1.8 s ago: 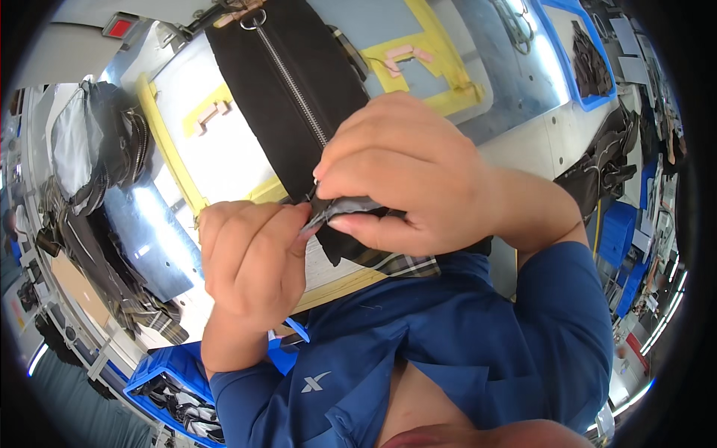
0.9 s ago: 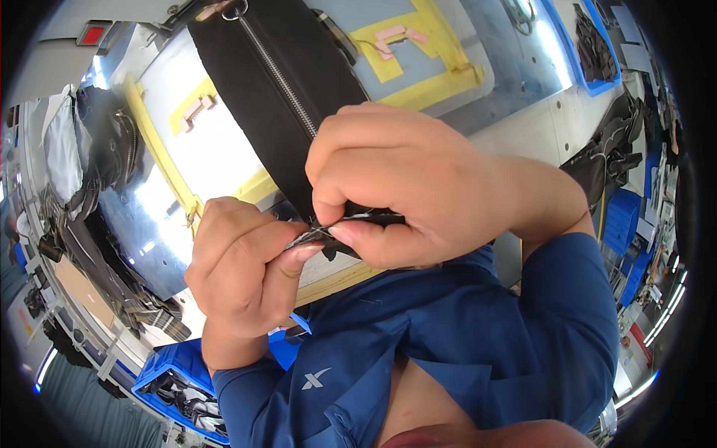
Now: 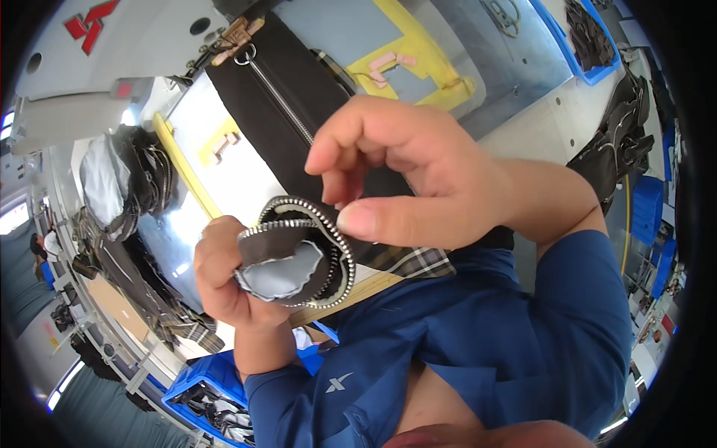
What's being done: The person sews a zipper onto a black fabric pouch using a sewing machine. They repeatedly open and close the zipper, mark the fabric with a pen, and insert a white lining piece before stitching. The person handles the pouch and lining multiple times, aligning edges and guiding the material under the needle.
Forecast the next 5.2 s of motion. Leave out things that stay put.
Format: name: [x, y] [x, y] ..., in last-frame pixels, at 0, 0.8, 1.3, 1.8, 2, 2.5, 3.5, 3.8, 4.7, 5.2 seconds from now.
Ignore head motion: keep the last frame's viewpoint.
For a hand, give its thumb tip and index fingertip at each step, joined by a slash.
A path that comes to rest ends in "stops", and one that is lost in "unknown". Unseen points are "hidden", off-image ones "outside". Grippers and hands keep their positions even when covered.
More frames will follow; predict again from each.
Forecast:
small black zippered pouch with white lining: [294, 258] [307, 253] [282, 234] [292, 221] [288, 221] [295, 209] [259, 238] [265, 232] [302, 254] [301, 265]
left hand: [272, 255]/[250, 246] [298, 255]/[255, 246] [252, 241]/[237, 235] [253, 224]/[250, 216] [255, 225]/[251, 216] [256, 219]/[256, 217] [233, 217]/[270, 211] [239, 241]/[245, 204] [274, 267]/[250, 256] [281, 272]/[243, 260]
right hand: [359, 233]/[317, 169] [338, 234]/[334, 228] [345, 204]/[364, 183] [360, 207]/[364, 194] [358, 212]/[349, 206] [349, 210]/[358, 199] [354, 200]/[355, 185] [355, 217]/[350, 188] [359, 238]/[357, 220] [359, 247]/[358, 227]

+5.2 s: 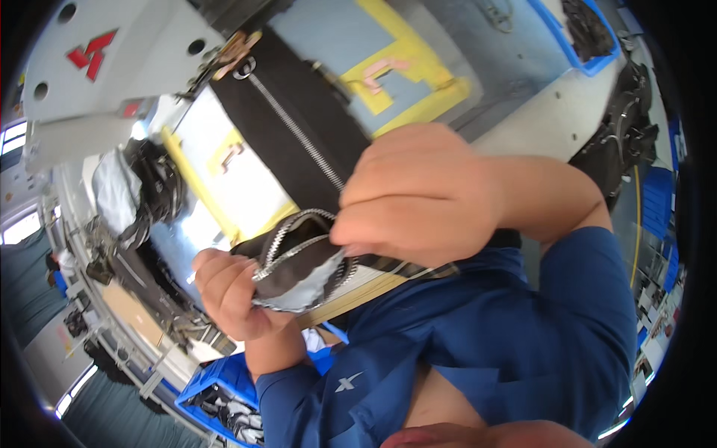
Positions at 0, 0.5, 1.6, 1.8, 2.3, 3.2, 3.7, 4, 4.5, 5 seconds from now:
small black zippered pouch with white lining: [300, 267] [266, 205] [315, 193] [321, 184] [327, 183] stops
blue pen: hidden [560, 3] outside [482, 66] [427, 142] [417, 156] [413, 159] [420, 167] [418, 165] [417, 156]
left hand: [285, 274]/[249, 263] [239, 237]/[228, 216] [279, 219]/[269, 208] [288, 211]/[279, 200] [296, 212]/[286, 195] stops
right hand: [351, 248]/[348, 230] outside outside [462, 85]/[413, 37] [386, 145]/[386, 138] [378, 159]/[374, 147] [374, 162]/[373, 149] [377, 171]/[375, 154] [375, 172]/[374, 153] [374, 167]/[371, 146]

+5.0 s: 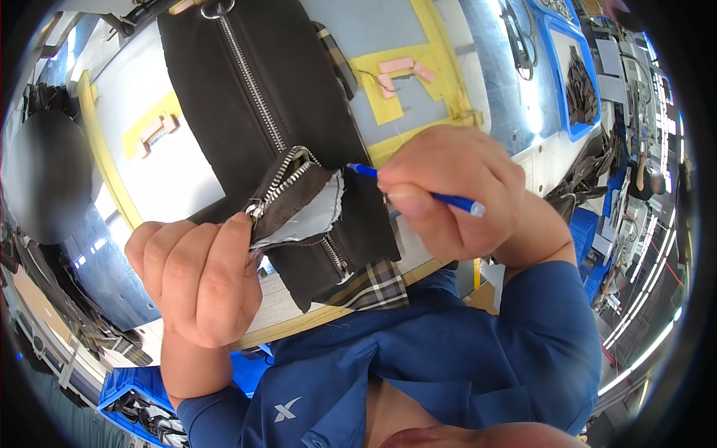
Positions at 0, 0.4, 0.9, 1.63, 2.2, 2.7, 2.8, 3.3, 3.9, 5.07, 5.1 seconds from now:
small black zippered pouch with white lining: [297, 200] [296, 201] [296, 201] [297, 199] [291, 202] [280, 195] [280, 191] [260, 183] stops
blue pen: [414, 188] [416, 188] [422, 191] [422, 194] [409, 188] [564, 31] [587, 62] [561, 62] [554, 56] [542, 38] [543, 38]
left hand: [242, 240]/[234, 214] [242, 240]/[234, 213] [243, 240]/[235, 213] [240, 238]/[233, 215] [238, 240]/[231, 217] [234, 229]/[221, 206] [237, 225]/[220, 205] [217, 214]/[206, 196] [218, 215]/[204, 196] [221, 210]/[210, 195] [221, 210]/[210, 195]
right hand: [371, 197]/[385, 175] [374, 194]/[385, 176] [377, 192]/[392, 176] [376, 194]/[392, 181] [364, 193]/[382, 178] [571, 65]/[565, 46] [585, 73]/[582, 59] [564, 66]/[563, 63] [558, 62]/[557, 59] [549, 51]/[544, 43] [548, 51]/[544, 43]

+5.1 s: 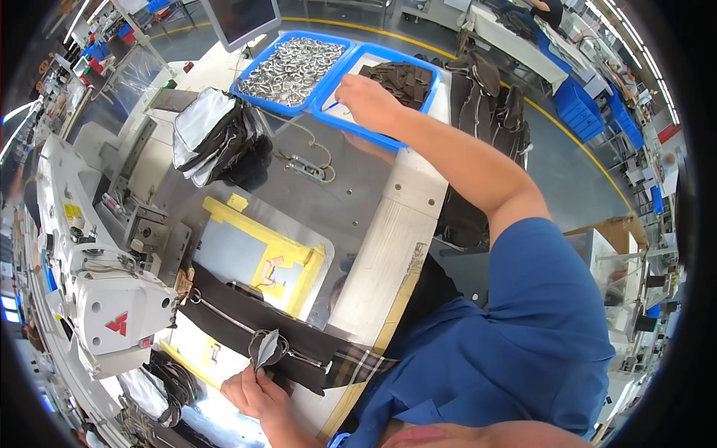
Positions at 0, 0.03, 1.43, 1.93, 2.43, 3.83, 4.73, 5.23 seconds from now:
small black zippered pouch with white lining: [267, 348] [267, 348] [249, 336] [241, 318] [240, 313] [239, 312] [236, 303] [233, 307]
left hand: [257, 369]/[248, 365] [257, 369]/[249, 365] [212, 323]/[215, 329] [201, 311]/[197, 313] [198, 313]/[189, 306] [199, 314]/[188, 308] [199, 314]/[191, 306] [196, 315]/[193, 314]
right hand: [350, 104]/[343, 103] [350, 104]/[343, 103] [222, 303]/[225, 292] [201, 288]/[210, 278] [201, 278]/[207, 268] stops

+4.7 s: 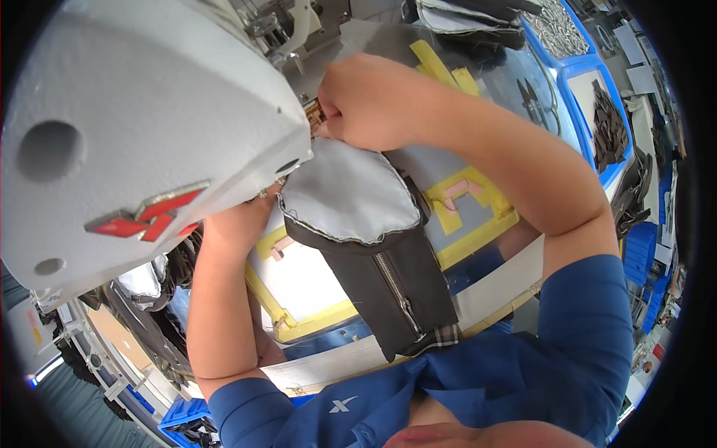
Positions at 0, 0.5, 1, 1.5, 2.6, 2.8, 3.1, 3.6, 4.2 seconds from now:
small black zippered pouch with white lining: [348, 194] [340, 196] [341, 197] [366, 198] [346, 197] [346, 199] [347, 198] [341, 200] [356, 189]
left hand: [276, 174]/[271, 157] [268, 172]/[265, 169] [262, 184]/[259, 172] [374, 288]/[329, 239] [360, 272]/[335, 220] [359, 272]/[333, 220] [359, 274]/[334, 220] [354, 279]/[330, 221] [370, 273]/[358, 205]
right hand: [329, 130]/[348, 118] [332, 129]/[349, 120] [328, 134]/[348, 124] [340, 126]/[352, 115] [330, 130]/[312, 119] [339, 135]/[321, 123] [335, 131]/[315, 121] [332, 127]/[321, 119] [352, 111]/[358, 104]

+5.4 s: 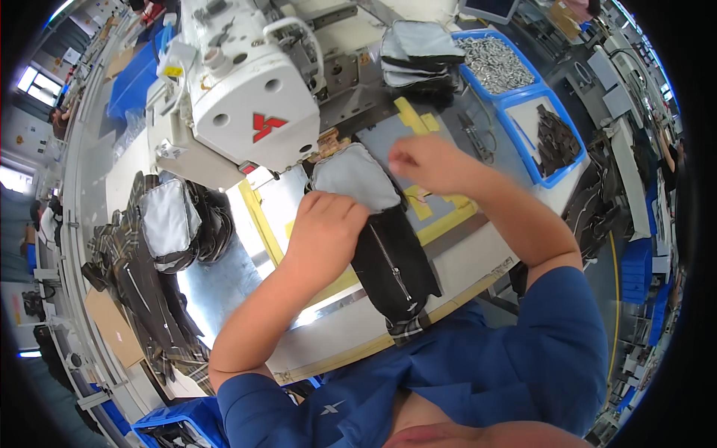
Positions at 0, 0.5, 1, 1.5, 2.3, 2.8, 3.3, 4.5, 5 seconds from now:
small black zippered pouch with white lining: [353, 179] [207, 267] [525, 295] [392, 366] [385, 343] [381, 324] [386, 317] [390, 312] [380, 313]
long black zippered panel with plaid fabric: [379, 244] [345, 306] [496, 348] [255, 261] [344, 254] [343, 231] [354, 234] [340, 221] [331, 236]
left hand: [352, 227]/[357, 214] [141, 256]/[127, 260] [430, 330]/[432, 303] [182, 233]/[156, 142] [331, 206]/[326, 192] [340, 241]/[332, 218] [354, 262]/[344, 237] [340, 285]/[357, 279] [318, 283]/[334, 280]
right hand: [390, 172]/[394, 164] [420, 309]/[419, 296] [520, 260]/[479, 284] [399, 333]/[379, 312] [341, 197]/[327, 178] [355, 250]/[327, 211] [370, 256]/[351, 188] [343, 254]/[323, 210] [377, 246]/[345, 216]

